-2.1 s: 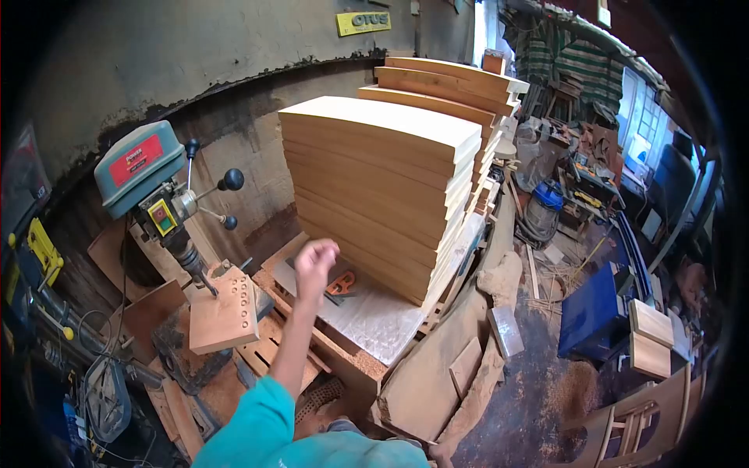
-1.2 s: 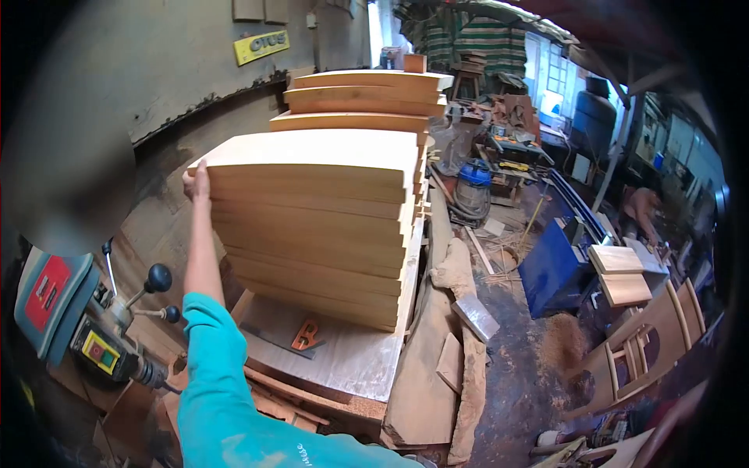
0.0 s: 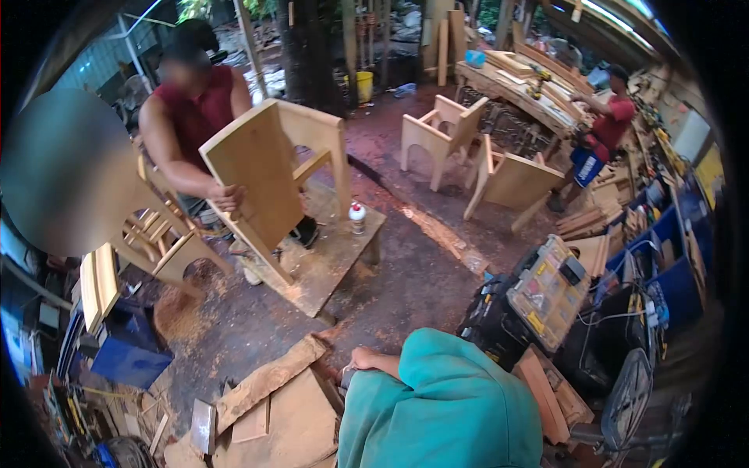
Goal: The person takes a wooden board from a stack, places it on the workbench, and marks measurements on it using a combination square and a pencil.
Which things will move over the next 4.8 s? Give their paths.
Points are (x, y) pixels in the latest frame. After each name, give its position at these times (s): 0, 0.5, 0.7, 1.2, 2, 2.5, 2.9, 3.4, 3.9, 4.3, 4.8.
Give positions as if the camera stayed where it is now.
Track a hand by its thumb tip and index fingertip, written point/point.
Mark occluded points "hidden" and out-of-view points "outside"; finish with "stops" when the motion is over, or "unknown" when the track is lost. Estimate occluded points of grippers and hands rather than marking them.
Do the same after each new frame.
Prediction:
light wooden board: (76, 187) (76, 219) (78, 235) (87, 288) (255, 202) (395, 217) (416, 212) (441, 206) (502, 259) (389, 352) (387, 398)
plain wooden pencil: hidden hidden hidden hidden (497, 309) (479, 327) (514, 301) (559, 261) (463, 252) (394, 246) (349, 242)
left hand: (244, 429)/(232, 424) (247, 400)/(233, 394) (191, 435)/(176, 430) (142, 439)/(111, 420) (383, 290)/(358, 272) (364, 286)/(330, 263) unknown
right hand: (355, 362)/(357, 358) (411, 340)/(414, 340) (406, 325)/(407, 324) (419, 297)/(416, 297) (490, 284)/(475, 279) (462, 320)/(428, 303) unknown

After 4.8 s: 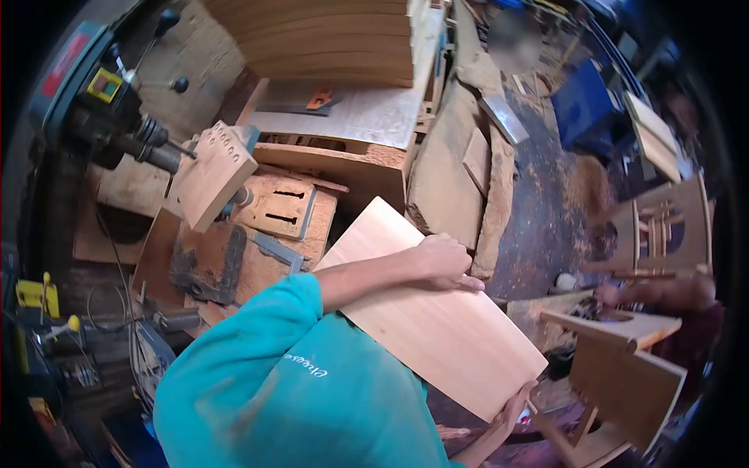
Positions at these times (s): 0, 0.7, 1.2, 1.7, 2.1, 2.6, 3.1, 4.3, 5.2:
light wooden board: (427, 310) (429, 210) (445, 173) (432, 151) (428, 150) (423, 154) (391, 133) (382, 129) (385, 130)
orange combination square with steel ruler: (318, 102) (318, 102) (318, 102) (318, 102) (304, 95) (296, 71) (338, 79) (365, 158) (371, 153)
plain wooden pencil: (532, 408) (523, 335) (539, 250) (541, 181) (534, 178) (531, 188) hidden (480, 144) (485, 148)
left hand: (481, 288)/(444, 272) (462, 178)/(452, 175) (427, 86)/(421, 82) (325, 90)/(318, 87) (314, 98)/(311, 92) (289, 73)/(290, 70) (310, 74)/(325, 68) (354, 129)/(364, 151) (358, 121)/(369, 146)
right hand: (534, 379)/(520, 374) (526, 301)/(511, 305) (551, 202)/(540, 211) (531, 158)/(520, 173) (526, 155)/(512, 169) (522, 163)/(508, 176) (480, 128)/(472, 142) (468, 127)/(461, 142) (474, 127)/(465, 141)

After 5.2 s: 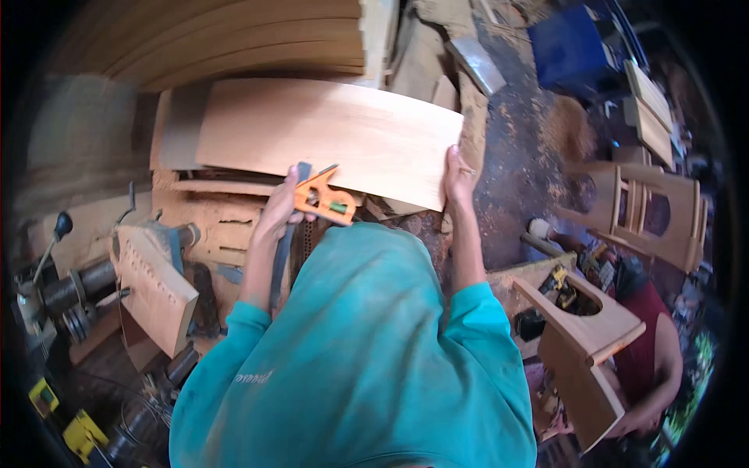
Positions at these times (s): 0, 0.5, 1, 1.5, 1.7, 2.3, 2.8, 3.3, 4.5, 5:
light wooden board: (331, 138) (310, 122) (315, 116) stops
orange combination square with steel ruler: (318, 199) (356, 239) (460, 325) (595, 398) (607, 351) (509, 251) (494, 241) (527, 250) (507, 244) (509, 257)
plain wooden pencil: (467, 170) (476, 207) (487, 266) (532, 354) (555, 336) (522, 311) (521, 288) (511, 269) (464, 263) (462, 274)
left hand: (293, 163)/(314, 189) (334, 199)/(334, 226) (439, 324)/(464, 312) (544, 338)/(582, 312) (548, 315)/(563, 282) (501, 209)/(500, 214) (477, 194)/(480, 198) (478, 184)/(478, 192) (454, 175)/(453, 183) (456, 201)/(445, 206)
right hand: (455, 144)/(440, 151) (433, 120)/(423, 129) (459, 243)/(426, 230) (536, 337)/(535, 318) (562, 307)/(572, 302) (512, 247)/(513, 235) (484, 232)/(486, 215) (489, 227)/(479, 219) (475, 221)/(467, 215) (467, 234)/(464, 227)

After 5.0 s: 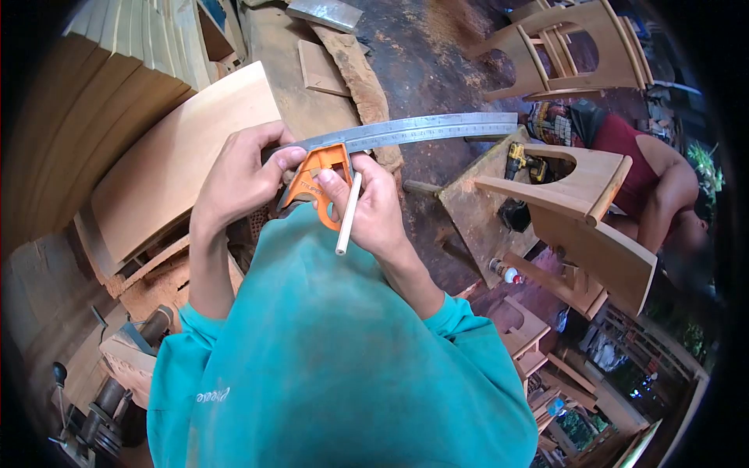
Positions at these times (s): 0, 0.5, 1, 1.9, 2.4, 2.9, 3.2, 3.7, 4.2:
orange combination square with steel ruler: (323, 168) (329, 187) (337, 204) (353, 217) (351, 214) (344, 213) (339, 215) (338, 224) (340, 224)
plain wooden pencil: (349, 213) (360, 238) (371, 263) (387, 279) (388, 275) (382, 273) (369, 272) (379, 283) (383, 282)
left hand: (293, 147)/(286, 159) (308, 162)/(302, 168) (318, 191)/(301, 196) (348, 216)/(314, 212) (344, 210)/(313, 212) (333, 213)/(295, 210) (319, 198)/(294, 218) (317, 205)/(300, 225) (320, 202)/(303, 222)
right hand: (323, 171)/(322, 165) (330, 189)/(327, 183) (338, 211)/(332, 198) (355, 226)/(352, 222) (354, 224)/(347, 213) (347, 225)/(340, 211) (347, 224)/(349, 217) (342, 235)/(343, 223) (344, 238)/(343, 225)

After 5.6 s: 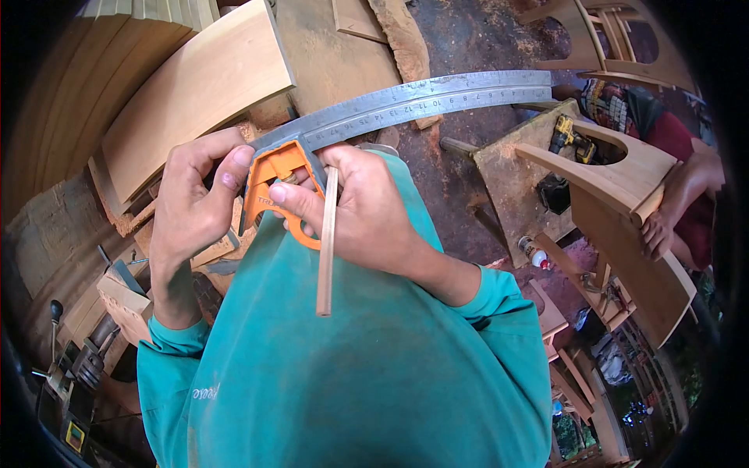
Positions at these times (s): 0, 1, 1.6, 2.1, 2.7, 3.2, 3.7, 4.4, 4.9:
light wooden board: (193, 94) (193, 94) (193, 94) (193, 94) (193, 94) (193, 94) (193, 94) (174, 128) (174, 113)
orange combination square with steel ruler: (281, 171) (271, 157) (270, 156) (277, 157) (300, 155) (286, 153) (382, 159) (413, 111) (354, 48)
plain wooden pencil: (328, 240) (310, 220) (312, 212) (335, 194) (335, 185) (366, 154) (436, 152) (448, 83) (375, 47)
left hand: (246, 144)/(239, 173) (237, 132)/(221, 162) (234, 136)/(220, 162) (241, 139)/(230, 164) (269, 139)/(268, 156) (251, 138)/(250, 151) (255, 84)/(286, 93) (253, 78)/(237, 85) (249, 46)/(241, 52)
right hand: (280, 191)/(284, 167) (266, 177)/(277, 155) (264, 168)/(271, 156) (267, 176)/(266, 166) (295, 169)/(303, 158) (286, 160)/(278, 149) (389, 126)/(388, 130) (439, 59)/(381, 72) (331, 36)/(323, 20)

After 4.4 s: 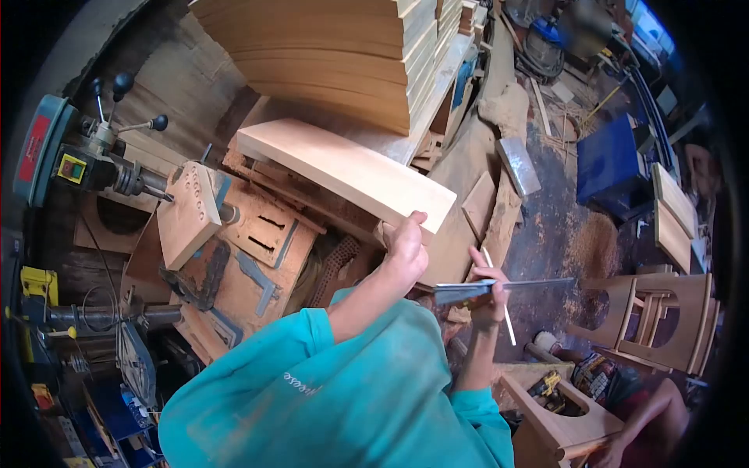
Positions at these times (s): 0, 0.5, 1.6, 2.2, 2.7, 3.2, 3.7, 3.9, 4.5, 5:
light wooden board: (345, 170) (353, 162) (374, 133) (379, 146) (370, 169) (382, 202) (368, 210) (346, 199) (316, 198) (332, 187)
orange combination square with steel ruler: (474, 298) (474, 244) (462, 193) (468, 180) (489, 227) (524, 278) (549, 322) (462, 329) (435, 291) (449, 315)
plain wooden pencil: (500, 297) (483, 253) (486, 204) (501, 174) (527, 224) (570, 309) (527, 362) (501, 320) (470, 280) (484, 299)
left hand: (422, 210)/(408, 201) (436, 193)/(427, 188) (269, 103)/(269, 105) (279, 106)/(284, 118) (256, 123)/(264, 139) (237, 147)/(249, 137) (228, 129)/(242, 119) (218, 118)/(233, 110) (182, 121)/(198, 117) (221, 109)/(237, 91)
right hand: (506, 283)/(476, 268) (471, 229)/(475, 216) (464, 166)/(470, 163) (479, 142)/(479, 156) (500, 184)/(499, 200) (558, 266)/(572, 242) (515, 309)/(503, 297) (496, 297)/(470, 286) (445, 259)/(445, 250) (459, 278)/(456, 270)

